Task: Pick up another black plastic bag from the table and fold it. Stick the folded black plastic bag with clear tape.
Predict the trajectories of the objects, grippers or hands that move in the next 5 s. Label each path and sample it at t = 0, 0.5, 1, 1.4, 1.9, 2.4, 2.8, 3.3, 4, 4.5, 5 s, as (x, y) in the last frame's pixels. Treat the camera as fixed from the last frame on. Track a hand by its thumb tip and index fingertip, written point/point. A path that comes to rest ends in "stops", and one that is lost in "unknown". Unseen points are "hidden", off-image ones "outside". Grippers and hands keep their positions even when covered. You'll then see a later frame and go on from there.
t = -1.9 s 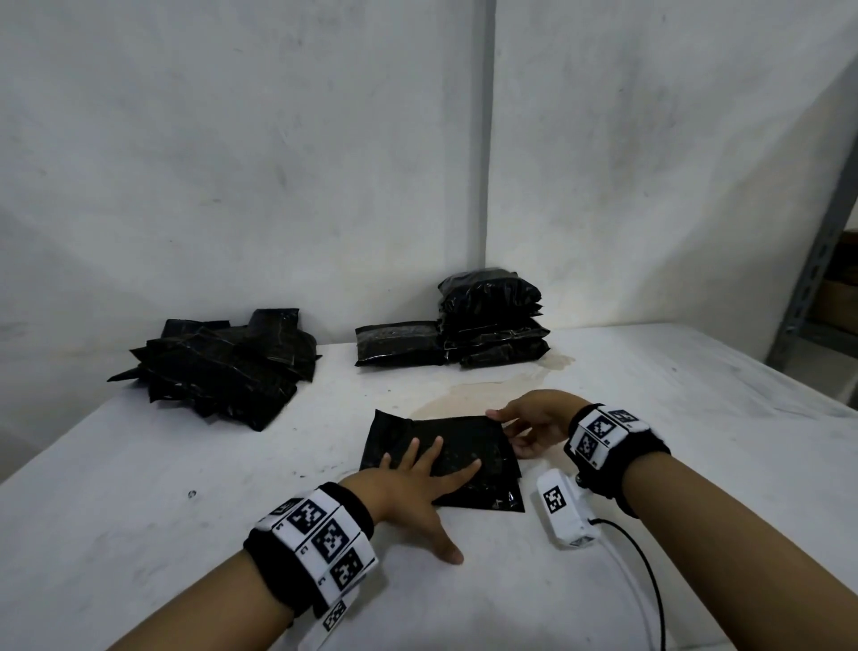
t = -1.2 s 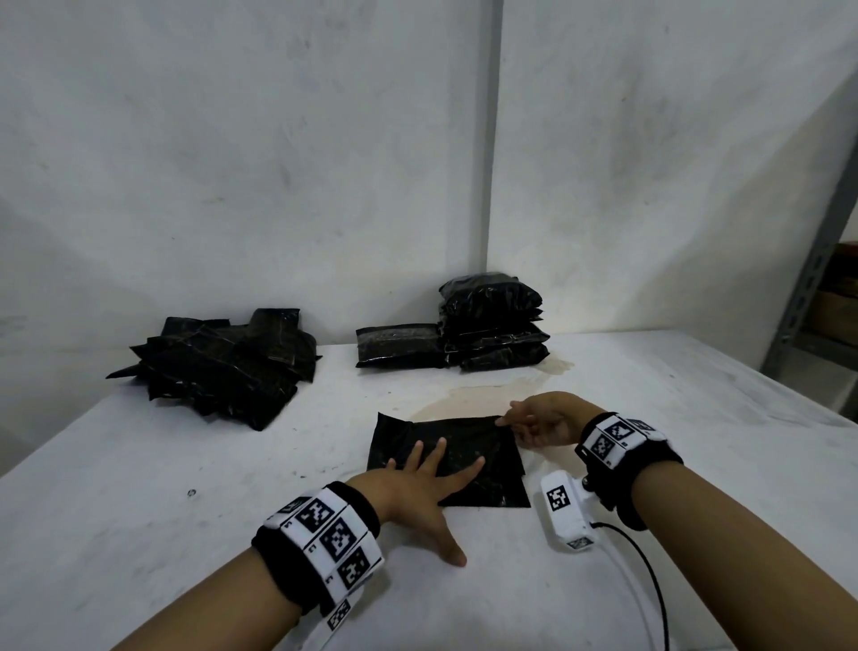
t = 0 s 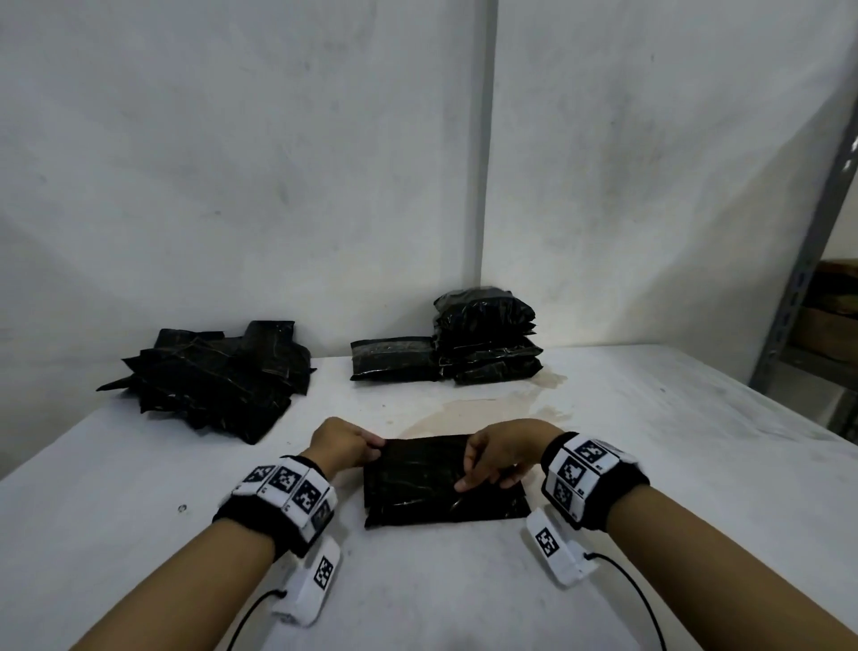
black plastic bag: (444, 481) (449, 484) (460, 478) (555, 476) (679, 484) (717, 481) (719, 480) stops
left hand: (369, 460)/(383, 453) (445, 501)/(449, 484) (455, 509)/(474, 475) (566, 502)/(583, 472) (676, 506)/(697, 485) (715, 511)/(734, 489) (723, 513)/(736, 489) stops
right hand: (459, 487)/(470, 473) (458, 487)/(467, 473) (505, 470)/(527, 462) (597, 465)/(609, 464) (782, 458)/(779, 457) (832, 473)/(844, 448) (857, 462)/outside outside (823, 448)/outside outside outside

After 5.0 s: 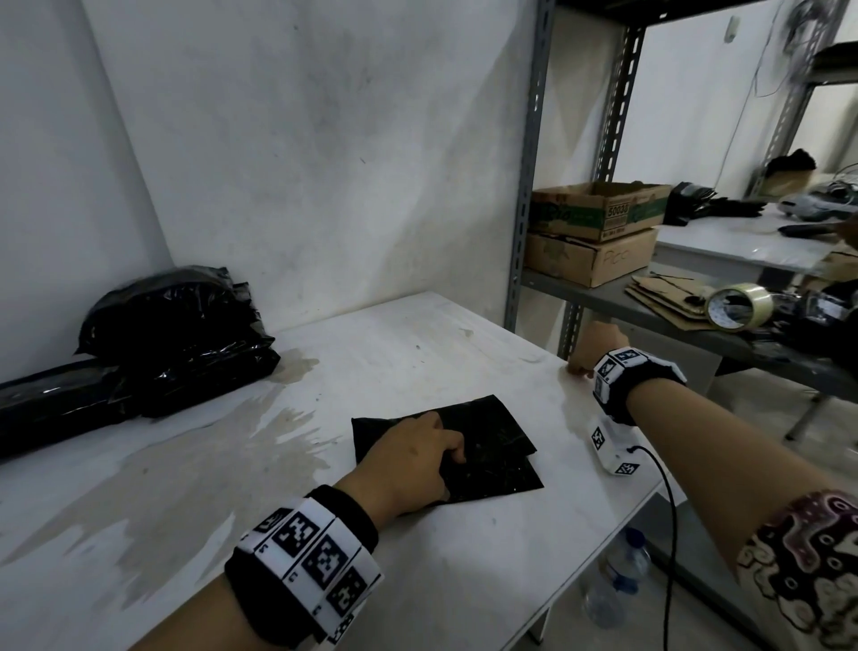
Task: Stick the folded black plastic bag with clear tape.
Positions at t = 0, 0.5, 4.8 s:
black plastic bag: (448, 452) (449, 451) (473, 477)
left hand: (451, 487)/(464, 457) (451, 486)/(464, 457) (472, 499)/(489, 483)
right hand: (578, 365)/(593, 358) (567, 361)/(594, 360) (625, 368)/(625, 367)

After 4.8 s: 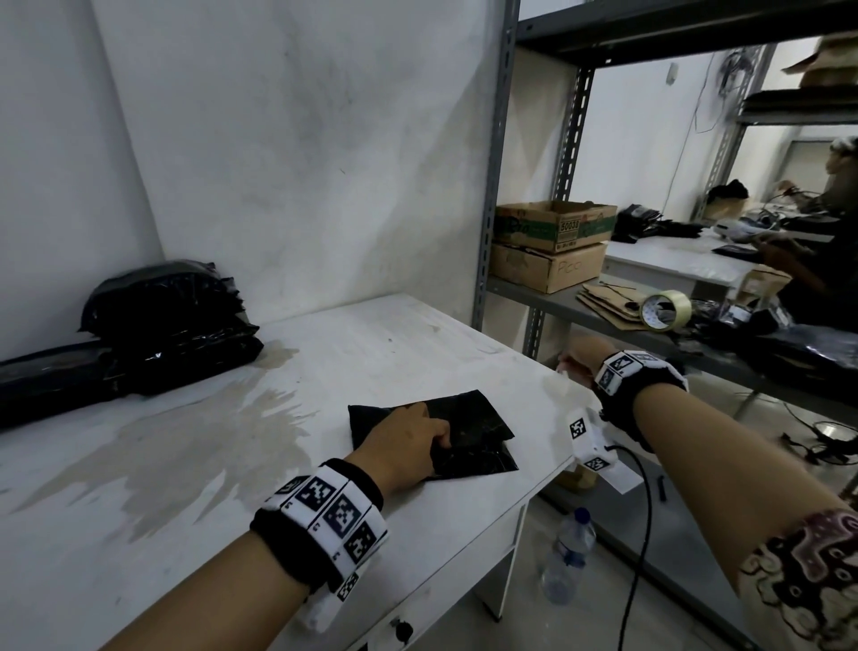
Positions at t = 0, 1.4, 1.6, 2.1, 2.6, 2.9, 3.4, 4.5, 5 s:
black plastic bag: (433, 438) (429, 438) (413, 445) (305, 475) stops
strip of clear tape: hidden (475, 282) (453, 287) (344, 331) (283, 378) (289, 379) (303, 381) (296, 441) (298, 453)
left hand: (432, 454)/(447, 443) (419, 454)/(439, 444) (402, 459)/(422, 452) (303, 511)/(317, 485) (266, 444)/(281, 449) (262, 418)/(282, 442) (272, 430)/(273, 442) (206, 461)/(202, 462) (209, 490)/(203, 489)
right hand: (565, 355)/(562, 353) (479, 257)/(476, 257) (461, 267)/(460, 268) (337, 289)/(341, 295) (281, 284)/(283, 294) (291, 288)/(293, 299) (316, 290)/(316, 299) (380, 409)/(375, 413) (385, 425)/(379, 429)

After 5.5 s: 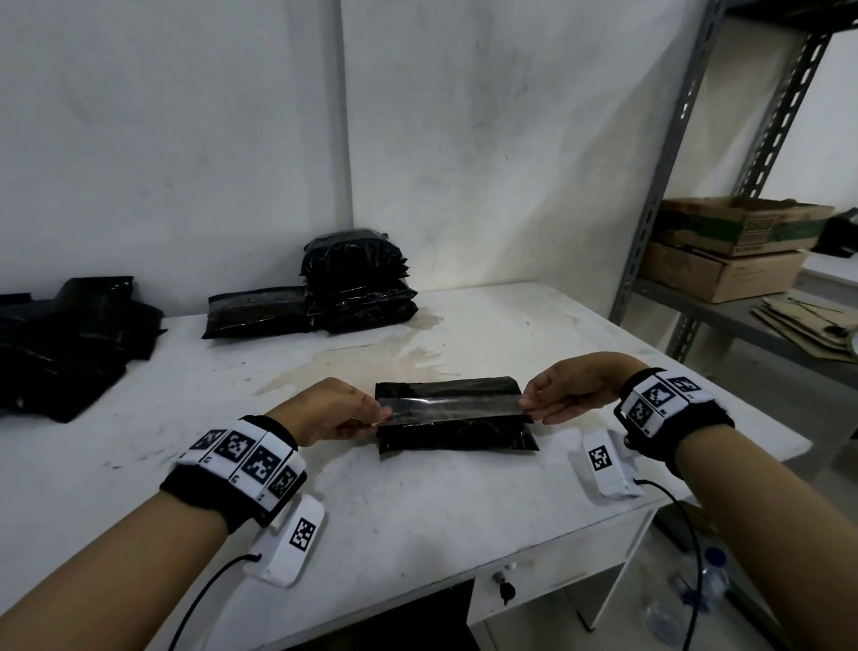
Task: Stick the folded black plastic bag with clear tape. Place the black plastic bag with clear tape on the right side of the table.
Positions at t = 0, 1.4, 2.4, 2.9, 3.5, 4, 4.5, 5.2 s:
black plastic bag: (454, 417) (455, 421) (437, 370) (334, 345) (232, 340) (208, 339) (201, 337) (185, 341)
strip of clear tape: (453, 407) (452, 428) (436, 371) (338, 350) (252, 350) (236, 346) (231, 347) (210, 346)
left hand: (381, 419)/(380, 416) (393, 440)/(376, 436) (370, 388)/(373, 378) (273, 330)/(306, 355) (201, 355)/(233, 358) (190, 354)/(217, 354) (185, 351)/(215, 351) (168, 348)/(198, 350)
right hand: (525, 404)/(523, 405) (516, 431)/(530, 418) (492, 377)/(478, 372) (400, 351)/(385, 338) (322, 340)/(335, 331) (311, 328)/(328, 315) (310, 330)/(309, 330) (274, 329)/(265, 340)

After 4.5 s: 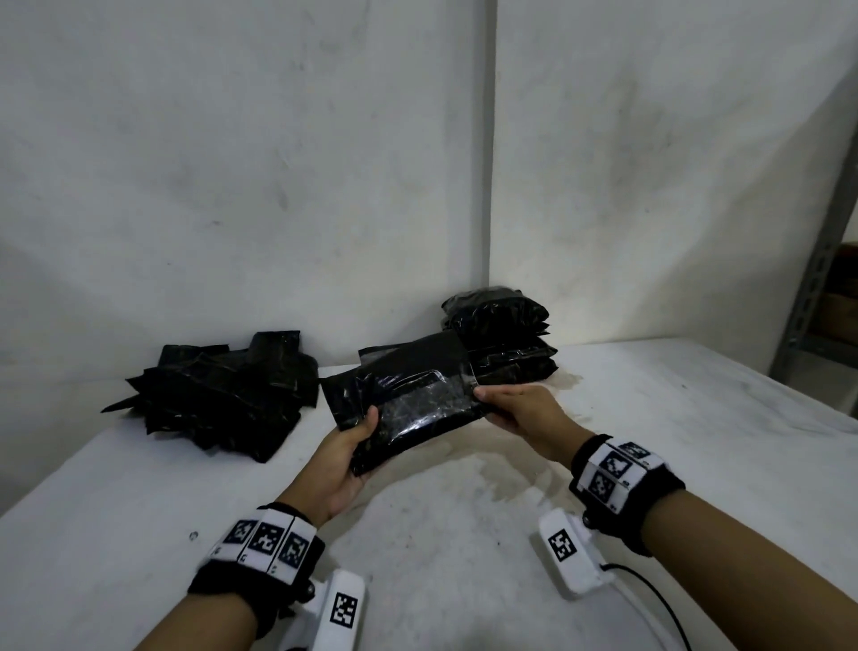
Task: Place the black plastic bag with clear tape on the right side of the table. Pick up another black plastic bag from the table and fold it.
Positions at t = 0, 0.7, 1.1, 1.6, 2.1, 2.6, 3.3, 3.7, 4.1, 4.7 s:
black plastic bag: (404, 399) (398, 406) (357, 381) (381, 336) (385, 351) stops
strip of clear tape: (420, 408) (403, 407) (360, 377) (364, 338) (368, 354) (375, 341) (375, 341) hidden hidden hidden
black plastic bag: (227, 409) (227, 409) (227, 409) (227, 409) (227, 409) (245, 415) (255, 402) (321, 349) (436, 373) (473, 444)
left hand: (375, 408)/(392, 408) (363, 405)/(380, 407) (344, 382)/(358, 387) (337, 347)/(353, 359) (313, 379)/(322, 372) (197, 398)/(201, 387) (210, 407)/(156, 433) (264, 339)/(218, 326) (440, 395)/(432, 358) (431, 418)/(450, 429)
right hand: (479, 391)/(474, 390) (445, 389)/(435, 399) (384, 416)/(361, 358) (393, 350)/(369, 333) (378, 362)/(380, 353) (244, 402)/(276, 381) (271, 397)/(276, 389) (318, 299)/(323, 296) (411, 254)/(405, 285) (515, 422)/(508, 414)

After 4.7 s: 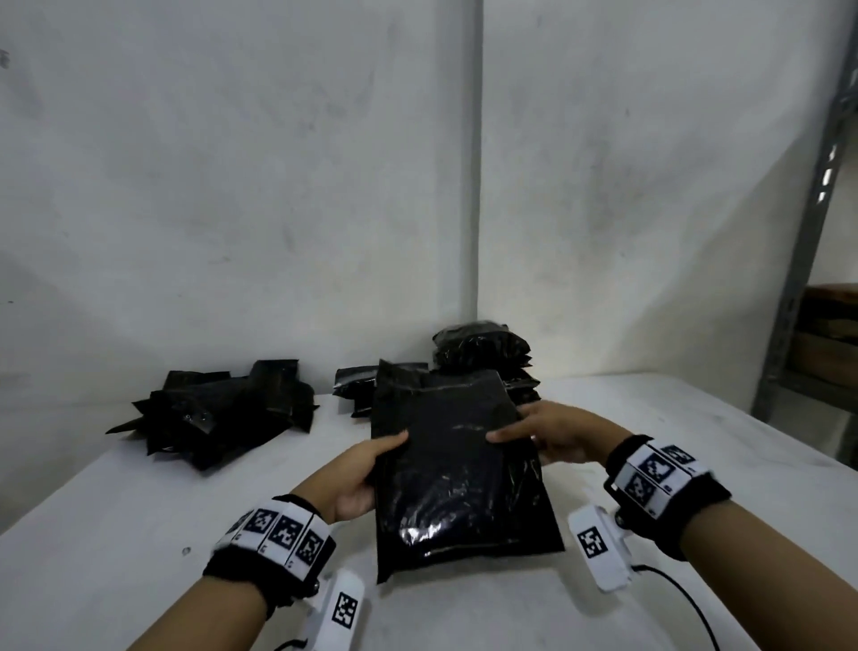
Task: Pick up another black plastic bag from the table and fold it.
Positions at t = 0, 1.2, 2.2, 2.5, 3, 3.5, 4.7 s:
black plastic bag: (456, 470) (452, 505) (454, 509) (458, 502) (458, 511) (464, 523) (467, 524)
left hand: (412, 441)/(431, 453) (395, 422)/(397, 423) (398, 430)/(403, 427) (399, 448)/(399, 449) (401, 462)/(400, 470) (408, 481)/(409, 507) (433, 560)/(455, 546)
right hand: (490, 447)/(485, 440) (485, 420)/(515, 428) (488, 428)/(476, 428) (487, 444)/(485, 450) (497, 458)/(502, 465) (518, 503)/(513, 506) (509, 543)/(513, 529)

